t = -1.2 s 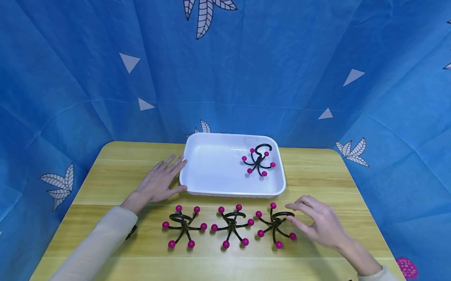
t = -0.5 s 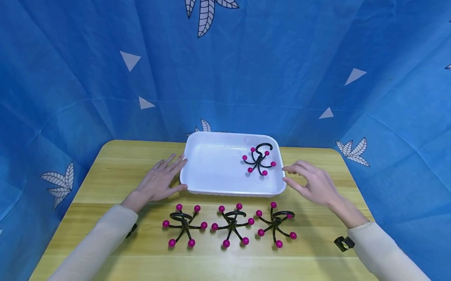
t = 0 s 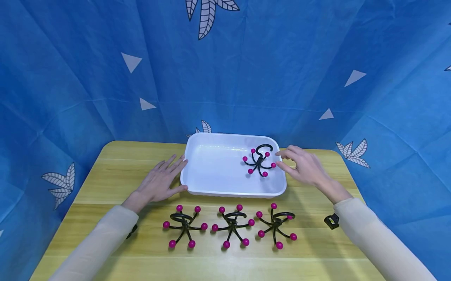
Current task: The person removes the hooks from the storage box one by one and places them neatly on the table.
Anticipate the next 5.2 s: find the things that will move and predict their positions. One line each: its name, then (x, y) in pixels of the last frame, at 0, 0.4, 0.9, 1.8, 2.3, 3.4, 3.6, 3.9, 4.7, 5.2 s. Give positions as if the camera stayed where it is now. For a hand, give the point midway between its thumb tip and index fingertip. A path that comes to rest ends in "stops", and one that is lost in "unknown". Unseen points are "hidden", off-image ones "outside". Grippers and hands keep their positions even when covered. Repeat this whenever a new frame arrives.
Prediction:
black multi-prong hook with pink ball tips: (259, 162) (259, 162) (259, 162) (259, 162) (260, 161) (267, 161) (271, 162) (276, 164) (294, 177) (305, 187)
right hand: (277, 160) (272, 151) (270, 146) (264, 148) (264, 150) (277, 151) (281, 152) (287, 154) (308, 168) (320, 180)

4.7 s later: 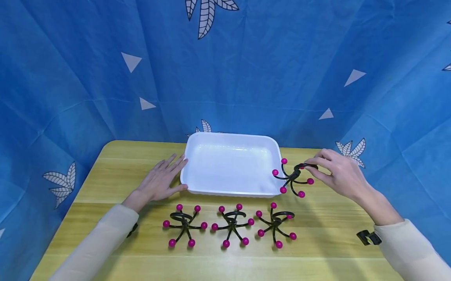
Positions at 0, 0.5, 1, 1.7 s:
black multi-prong hook with pink ball tips: (293, 176) (304, 186) (312, 199) (314, 215)
right hand: (307, 167) (319, 179) (329, 191) (331, 210)

